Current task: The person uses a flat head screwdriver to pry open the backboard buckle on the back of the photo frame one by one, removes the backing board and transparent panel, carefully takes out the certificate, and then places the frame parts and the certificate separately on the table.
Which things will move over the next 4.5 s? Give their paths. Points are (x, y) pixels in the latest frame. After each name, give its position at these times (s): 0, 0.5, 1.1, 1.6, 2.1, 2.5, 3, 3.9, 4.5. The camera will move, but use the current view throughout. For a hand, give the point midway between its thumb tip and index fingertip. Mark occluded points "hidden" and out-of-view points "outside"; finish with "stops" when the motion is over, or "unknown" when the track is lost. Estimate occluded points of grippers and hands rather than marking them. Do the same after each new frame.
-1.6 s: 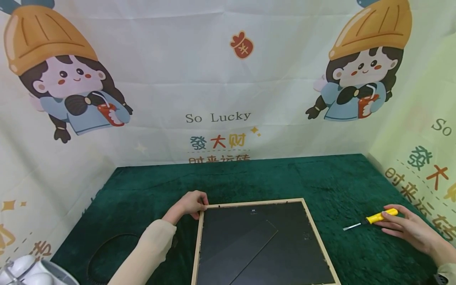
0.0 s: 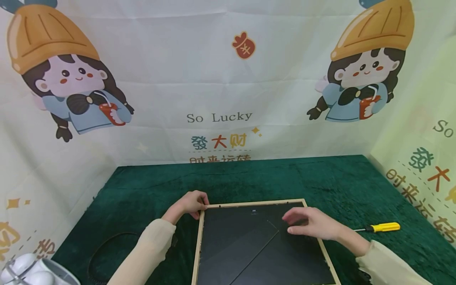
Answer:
right hand: (277, 217) (242, 240) (239, 239) (239, 239) (239, 238) (239, 238) (241, 237) (251, 226) (298, 197)

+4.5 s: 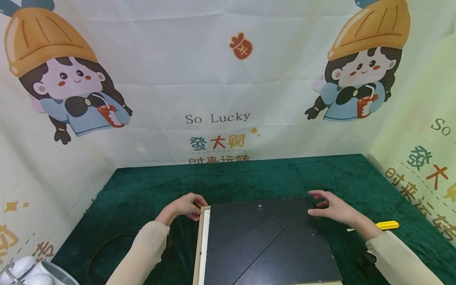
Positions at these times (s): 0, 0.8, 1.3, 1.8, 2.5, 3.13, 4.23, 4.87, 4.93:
black backing board: (266, 238) (268, 243) (300, 206) (340, 190) (350, 185) (348, 184) (345, 187) stops
right hand: (296, 197) (302, 201) (340, 189) (379, 201) (383, 200) (381, 200) (394, 202) (388, 195) (382, 193)

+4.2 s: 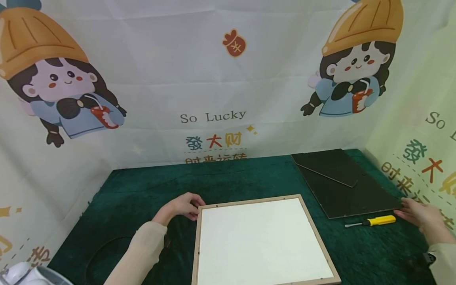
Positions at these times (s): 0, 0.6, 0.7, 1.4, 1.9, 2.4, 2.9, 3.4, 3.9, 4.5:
white paper certificate: (258, 240) (258, 240) (258, 240) (258, 240) (258, 240) (258, 240) (258, 240) (258, 240) (258, 237) (259, 225)
right hand: (391, 197) (384, 190) (378, 188) (275, 217) (228, 259) (208, 280) (205, 280) (205, 278) (205, 276) (208, 244)

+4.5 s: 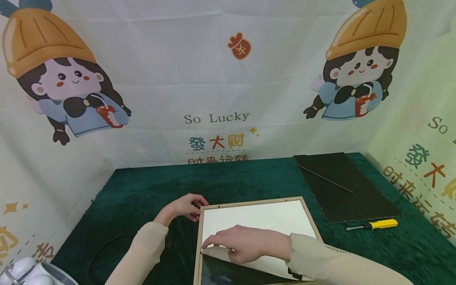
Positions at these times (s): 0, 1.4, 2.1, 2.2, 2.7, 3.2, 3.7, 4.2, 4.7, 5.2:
white paper certificate: (261, 226) (261, 238) (261, 240) (261, 240) (261, 241) (261, 241) (262, 240) (269, 230) (271, 240) (291, 218)
right hand: (211, 244) (207, 261) (204, 276) (203, 277) (204, 276) (202, 282) (207, 264) (221, 229) (249, 207) (295, 189)

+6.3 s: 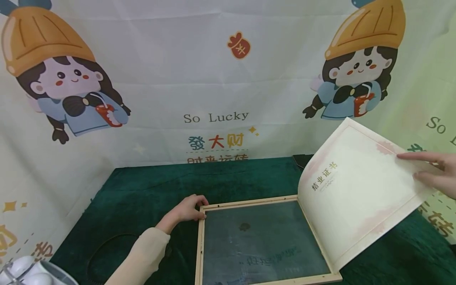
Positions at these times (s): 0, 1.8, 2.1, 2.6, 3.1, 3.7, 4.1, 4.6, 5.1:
white paper certificate: (358, 190) (299, 164) (283, 168) (259, 173) (246, 178) stops
right hand: (387, 162) (332, 168) (314, 173) (290, 175) (276, 178) (274, 180) (276, 176) (265, 187) (238, 257)

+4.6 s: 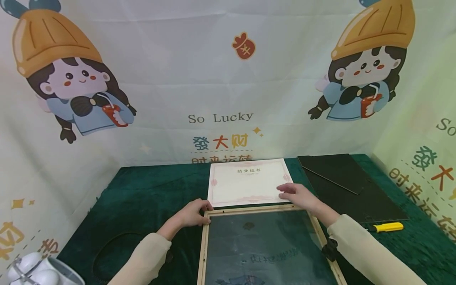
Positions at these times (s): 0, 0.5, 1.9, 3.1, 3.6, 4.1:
left hand: (208, 211) (208, 210) (206, 199) (208, 202) (208, 203) (210, 206)
right hand: (269, 188) (241, 258) outside (213, 251) (204, 241) (204, 239)

